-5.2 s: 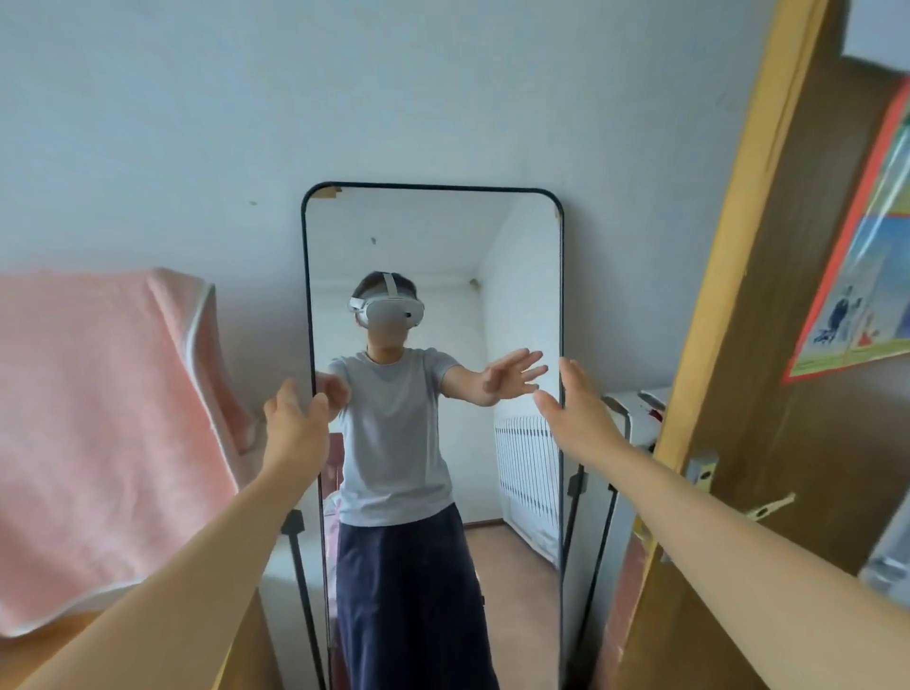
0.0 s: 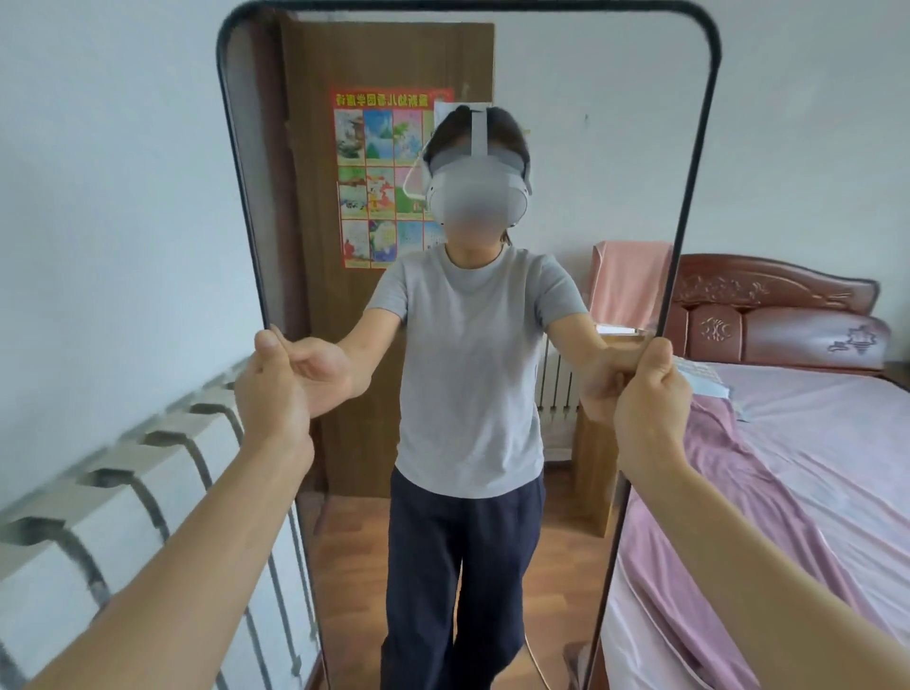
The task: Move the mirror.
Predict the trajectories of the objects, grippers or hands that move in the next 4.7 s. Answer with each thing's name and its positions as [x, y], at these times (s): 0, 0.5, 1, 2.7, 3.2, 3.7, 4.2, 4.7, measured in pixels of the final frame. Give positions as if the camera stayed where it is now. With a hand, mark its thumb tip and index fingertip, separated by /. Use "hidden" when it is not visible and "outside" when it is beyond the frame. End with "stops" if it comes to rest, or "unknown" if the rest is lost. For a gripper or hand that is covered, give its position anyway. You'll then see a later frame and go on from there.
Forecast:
black-framed full-length mirror: [466, 413] [478, 330] [499, 293] [506, 249] stops
right hand: [665, 345]/[617, 363] [612, 287]/[586, 295] [592, 267]/[573, 276] [551, 230]/[541, 234] [547, 230]/[543, 235] [544, 232]/[537, 236] stops

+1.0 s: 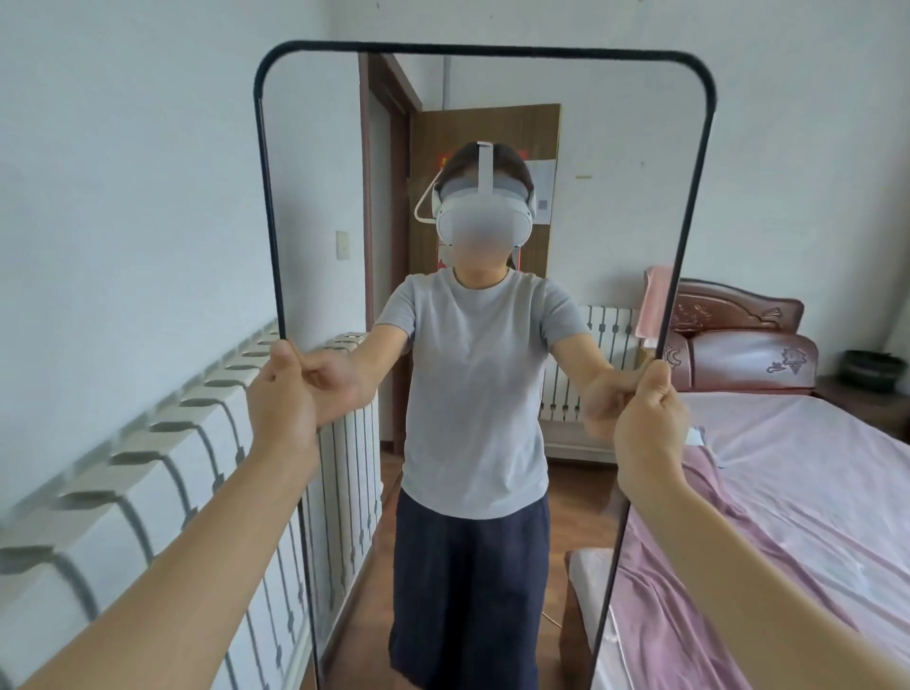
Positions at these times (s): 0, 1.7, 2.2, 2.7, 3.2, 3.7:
black-framed full-length mirror: [473, 420] [444, 284] [441, 276] [443, 276] [439, 270] [438, 270]
right hand: [664, 364]/[622, 379] [502, 259]/[490, 264] [492, 257]/[488, 263] [485, 258]/[478, 263] [479, 252]/[473, 257] [476, 254]/[473, 259]

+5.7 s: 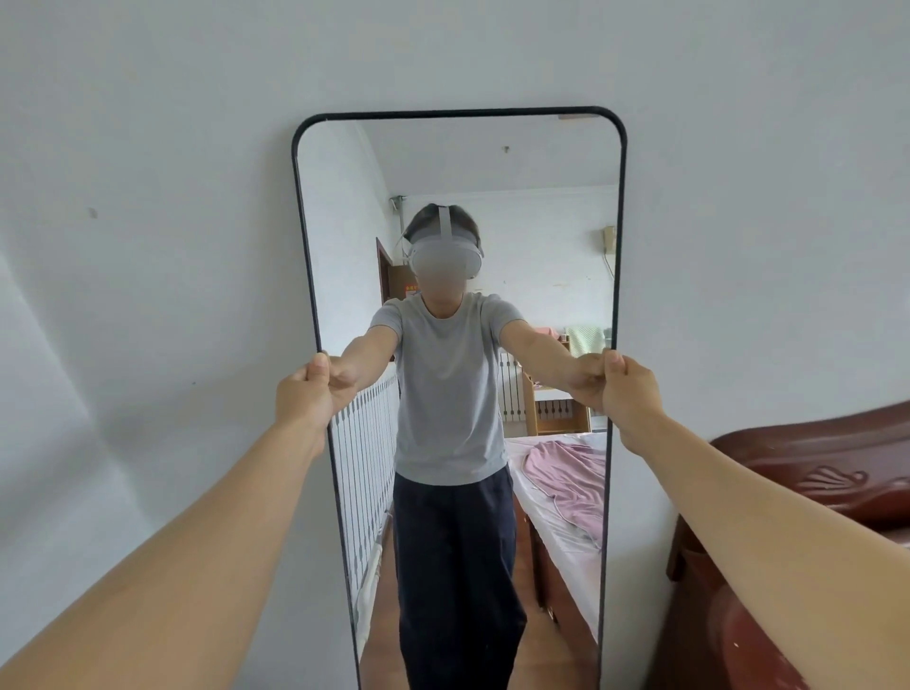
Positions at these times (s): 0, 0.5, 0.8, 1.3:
black-framed full-length mirror: [471, 420] [473, 428] [473, 434] [481, 471]
left hand: [315, 354]/[324, 367] [319, 368]/[327, 382] [320, 381]/[323, 395] [321, 414]/[309, 429]
right hand: [606, 353]/[590, 365] [620, 358]/[606, 362] [620, 370]/[606, 371] [629, 384]/[649, 378]

